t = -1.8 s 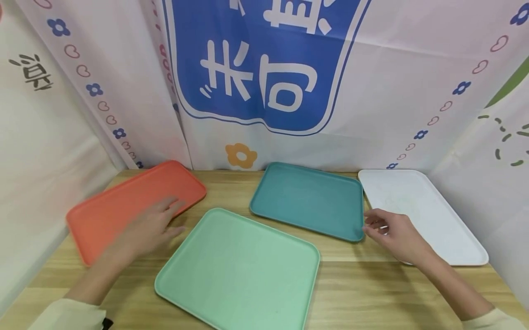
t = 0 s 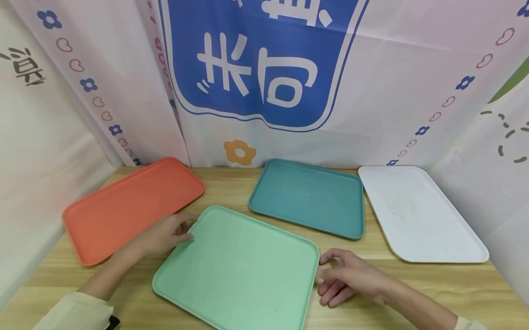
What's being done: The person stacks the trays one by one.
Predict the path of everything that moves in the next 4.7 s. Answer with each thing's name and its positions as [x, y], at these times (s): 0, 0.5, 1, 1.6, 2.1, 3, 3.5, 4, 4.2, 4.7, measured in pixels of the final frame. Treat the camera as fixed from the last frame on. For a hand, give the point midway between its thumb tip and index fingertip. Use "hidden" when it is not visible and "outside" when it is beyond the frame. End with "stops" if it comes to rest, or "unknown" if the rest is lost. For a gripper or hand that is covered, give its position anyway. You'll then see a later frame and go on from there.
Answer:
light green tray: [238, 268] [238, 267] [238, 268] [240, 268] [244, 267] [248, 267] [251, 269] [255, 273] stops
left hand: [190, 227] [192, 227] [191, 227] [191, 227] [190, 231] [191, 235] [191, 239] [194, 240] stops
right hand: [311, 268] [310, 281] [309, 281] [310, 275] [310, 267] [313, 263] [314, 262] [318, 262] stops

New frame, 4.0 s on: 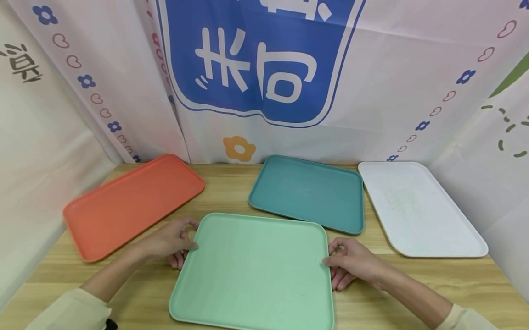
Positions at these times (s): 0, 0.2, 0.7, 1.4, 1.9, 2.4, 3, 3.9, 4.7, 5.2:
light green tray: [255, 269] [256, 269] [258, 269] [264, 271] [266, 273] stops
left hand: [194, 237] [195, 238] [195, 238] [199, 241] stops
right hand: [317, 258] [318, 258] [319, 258] [324, 260] [326, 260] [327, 260] [328, 260] [327, 258] [351, 213] [361, 201]

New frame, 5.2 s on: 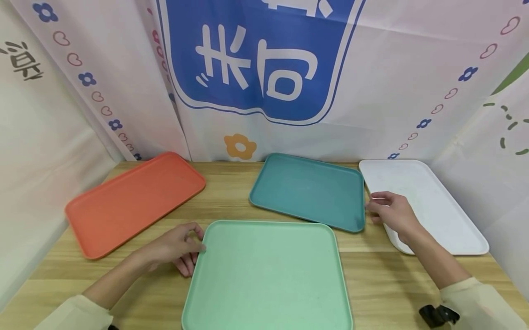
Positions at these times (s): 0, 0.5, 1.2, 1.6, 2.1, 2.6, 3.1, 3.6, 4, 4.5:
left hand: [200, 241] [203, 232] stops

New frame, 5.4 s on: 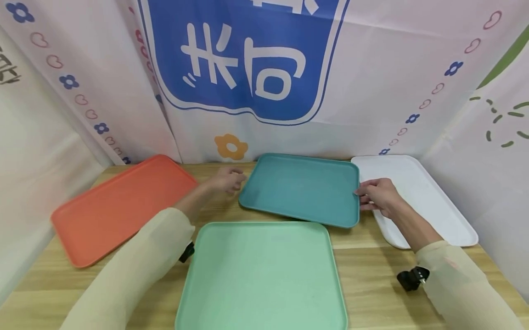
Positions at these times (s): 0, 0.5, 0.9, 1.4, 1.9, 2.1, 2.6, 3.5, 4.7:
teal tray: [303, 189] [302, 189] [302, 189] [302, 188] [299, 187] [297, 187] [293, 188] [286, 194] [279, 206]
left hand: [237, 174] [245, 167] [248, 168] [251, 168] [243, 164] [239, 164] [233, 166] [222, 173] [206, 187]
right hand: [349, 189] [347, 191] [347, 192] [348, 191] [347, 191] [345, 190] [341, 189] [336, 193] [331, 198]

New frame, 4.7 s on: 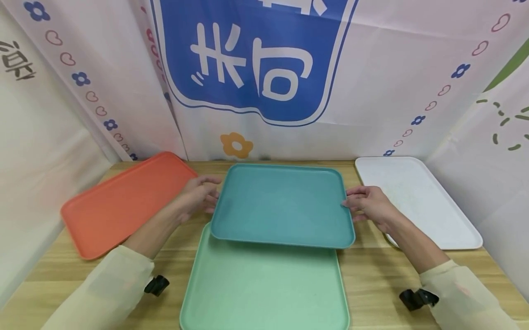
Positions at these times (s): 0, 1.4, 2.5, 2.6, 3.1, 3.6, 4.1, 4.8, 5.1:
teal tray: [283, 204] [274, 217] [272, 221] [271, 222] [270, 227] [270, 231] [270, 236] [269, 244] [269, 246]
left hand: [212, 184] [208, 201] [205, 205] [205, 206] [204, 211] [204, 213] [203, 217] [202, 224] [201, 227]
right hand: [336, 198] [327, 206] [326, 210] [326, 211] [324, 216] [326, 219] [326, 223] [327, 229] [326, 231]

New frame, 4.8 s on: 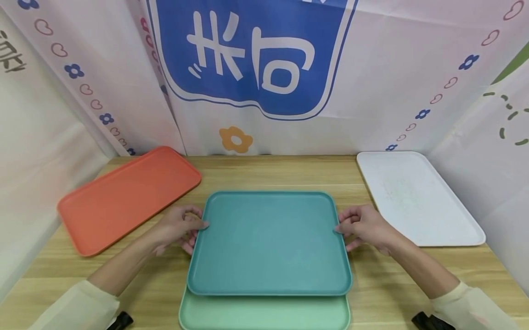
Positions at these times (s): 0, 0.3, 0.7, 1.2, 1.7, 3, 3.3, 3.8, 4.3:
teal tray: [269, 241] [269, 244] [269, 247] [270, 250] [268, 253] [267, 259] [266, 263] stops
left hand: [201, 222] [200, 225] [200, 227] [200, 229] [199, 232] [196, 237] [195, 240] [194, 243] [193, 244]
right hand: [328, 226] [328, 228] [326, 231] [327, 234] [327, 237] [327, 243] stops

